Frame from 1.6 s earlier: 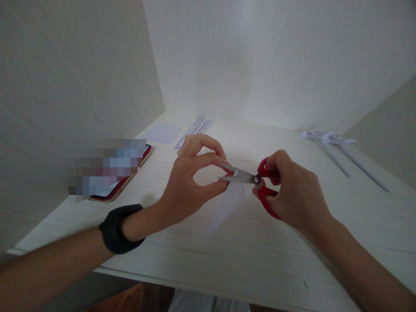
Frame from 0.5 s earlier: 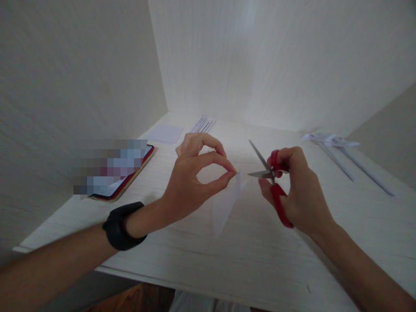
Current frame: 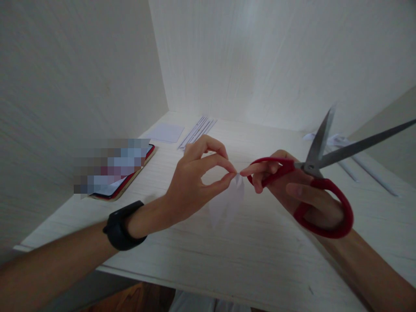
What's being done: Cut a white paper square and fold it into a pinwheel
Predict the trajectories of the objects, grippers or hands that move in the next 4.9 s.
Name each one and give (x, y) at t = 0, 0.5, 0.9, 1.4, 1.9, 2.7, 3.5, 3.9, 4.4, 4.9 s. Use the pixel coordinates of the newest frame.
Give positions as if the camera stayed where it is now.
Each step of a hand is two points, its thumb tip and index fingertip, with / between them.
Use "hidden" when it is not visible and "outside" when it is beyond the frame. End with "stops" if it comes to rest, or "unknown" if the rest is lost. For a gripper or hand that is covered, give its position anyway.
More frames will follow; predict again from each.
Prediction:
red-handled scissors: (311, 169) (296, 182) (289, 198) (283, 224) (275, 177) (256, 179) (255, 180) (257, 180) (258, 174) (257, 166)
left hand: (230, 170)/(235, 173) (236, 170)/(233, 172) (240, 174)/(235, 174) (239, 172)/(234, 175) (241, 174)/(238, 175) (232, 185)/(241, 179) (234, 183)/(243, 178) (236, 185)/(242, 176) (240, 177)/(242, 175) (240, 172)/(235, 175)
right hand: (282, 183)/(279, 176) (269, 196)/(271, 188) (257, 206)/(260, 193) (260, 218)/(259, 205) (262, 179)/(271, 172) (258, 187)/(262, 174) (258, 187)/(263, 175) (259, 182)/(267, 176) (260, 181)/(267, 172) (259, 176)/(262, 168)

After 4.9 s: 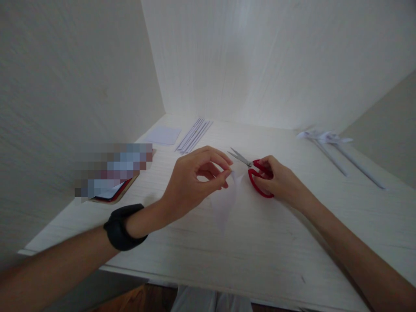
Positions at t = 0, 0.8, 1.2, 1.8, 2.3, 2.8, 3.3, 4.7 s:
red-handled scissors: (252, 166) (243, 169) (244, 171) (245, 173) stops
white paper square with slits: (224, 199) (226, 195) (207, 188) (225, 188) (229, 192) (228, 193) (230, 195) (228, 188)
left hand: (233, 173)/(229, 176) (226, 168)/(221, 170) (216, 162)/(218, 163) (217, 166)/(221, 162) (224, 167)/(225, 166) (228, 168)/(224, 170) (224, 162)/(221, 172) (227, 174)/(224, 172)
right hand: (253, 175)/(257, 168) (249, 175)/(248, 168) (251, 170)/(251, 170) (229, 168)/(231, 173) (230, 167)/(232, 171) (231, 169)/(232, 173) (230, 169)/(231, 172) (237, 163)/(240, 165)

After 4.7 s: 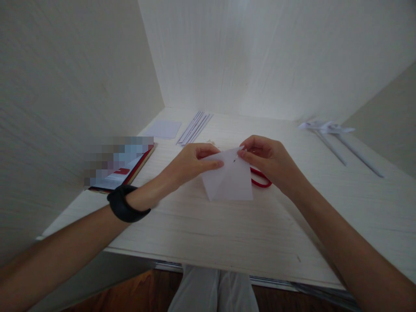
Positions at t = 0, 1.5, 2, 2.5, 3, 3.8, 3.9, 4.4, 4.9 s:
white paper square with slits: (228, 177) (227, 186) (228, 186) (227, 191) (224, 192) (221, 191) (224, 190) (225, 195) (226, 196)
left hand: (226, 163)/(224, 162) (230, 159)/(227, 163) (231, 160)/(226, 163) (232, 164)/(229, 167) (233, 164)/(228, 168) (232, 164)/(228, 167) (231, 162)/(228, 165) (234, 161)/(230, 167) (238, 164)/(235, 168)
right hand: (236, 153)/(240, 154) (232, 158)/(229, 162) (233, 156)/(229, 160) (230, 159)/(232, 162) (230, 159)/(232, 163) (230, 157)/(230, 161) (230, 157)/(230, 160) (231, 160)/(232, 161) (230, 161)/(234, 161)

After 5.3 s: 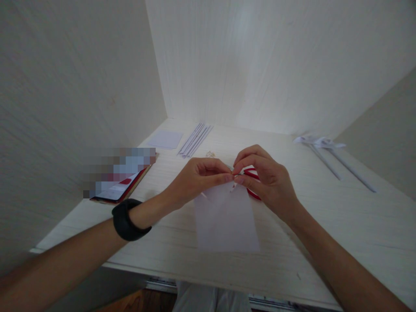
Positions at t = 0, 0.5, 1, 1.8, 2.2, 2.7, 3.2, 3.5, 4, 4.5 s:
white paper square with slits: (227, 217) (226, 209) (226, 207) (233, 209) (232, 221) (233, 212) (231, 207) (233, 208) stops
right hand: (230, 178)/(234, 176) (231, 174)/(235, 175) (232, 169)/(235, 173) (233, 172)/(234, 175) (231, 175)/(233, 180) (233, 172)/(234, 177) (230, 175)/(233, 177) (231, 178)/(234, 177) (233, 172)/(236, 175) (233, 173)/(237, 174)

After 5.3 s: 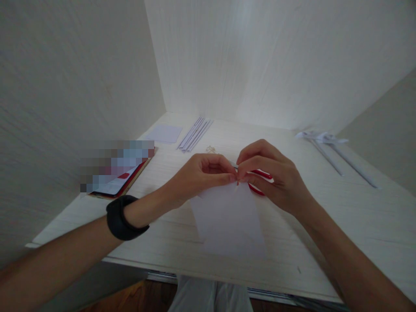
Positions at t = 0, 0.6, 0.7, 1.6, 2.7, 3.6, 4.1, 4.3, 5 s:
white paper square with slits: (229, 218) (227, 214) (227, 216) (232, 212) (225, 209) (230, 221) (235, 223) (236, 223) (225, 205)
right hand: (239, 174)/(238, 182) (240, 175)/(237, 181) (240, 174)/(238, 180) (238, 169)/(243, 174) (236, 168)/(241, 172) (235, 177)/(240, 177) (237, 173)/(242, 176) (236, 171)/(241, 175) (233, 164)/(238, 169)

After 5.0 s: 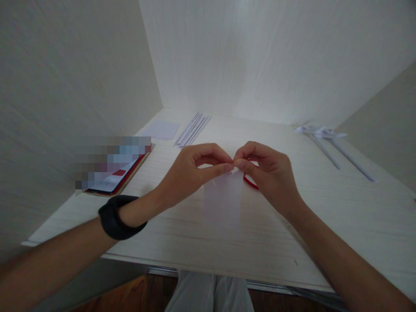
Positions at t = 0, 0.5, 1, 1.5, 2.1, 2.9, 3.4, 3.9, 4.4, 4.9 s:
red-handled scissors: (246, 171) (246, 171) (246, 171) (246, 171) (246, 171) (241, 167) (260, 144) (244, 165) (241, 166) (240, 166)
white paper square with slits: (222, 201) (223, 202) (212, 194) (222, 197) (218, 197) (216, 183) (218, 189) stops
left hand: (238, 168)/(234, 168) (238, 167)/(233, 168) (228, 163)/(229, 164) (230, 160)/(229, 163) (229, 163)/(228, 164) (226, 157)/(224, 160) (227, 156)/(225, 160) (224, 160)/(226, 160) (222, 158)/(225, 158) (222, 157)/(223, 157)
right hand: (230, 160)/(236, 165) (231, 162)/(236, 166) (231, 161)/(235, 167) (228, 164)/(234, 165) (229, 165)/(234, 170) (252, 176)/(259, 174) (256, 166)/(257, 154) (233, 176)/(250, 166) (231, 175)/(248, 173) (230, 173)/(248, 174)

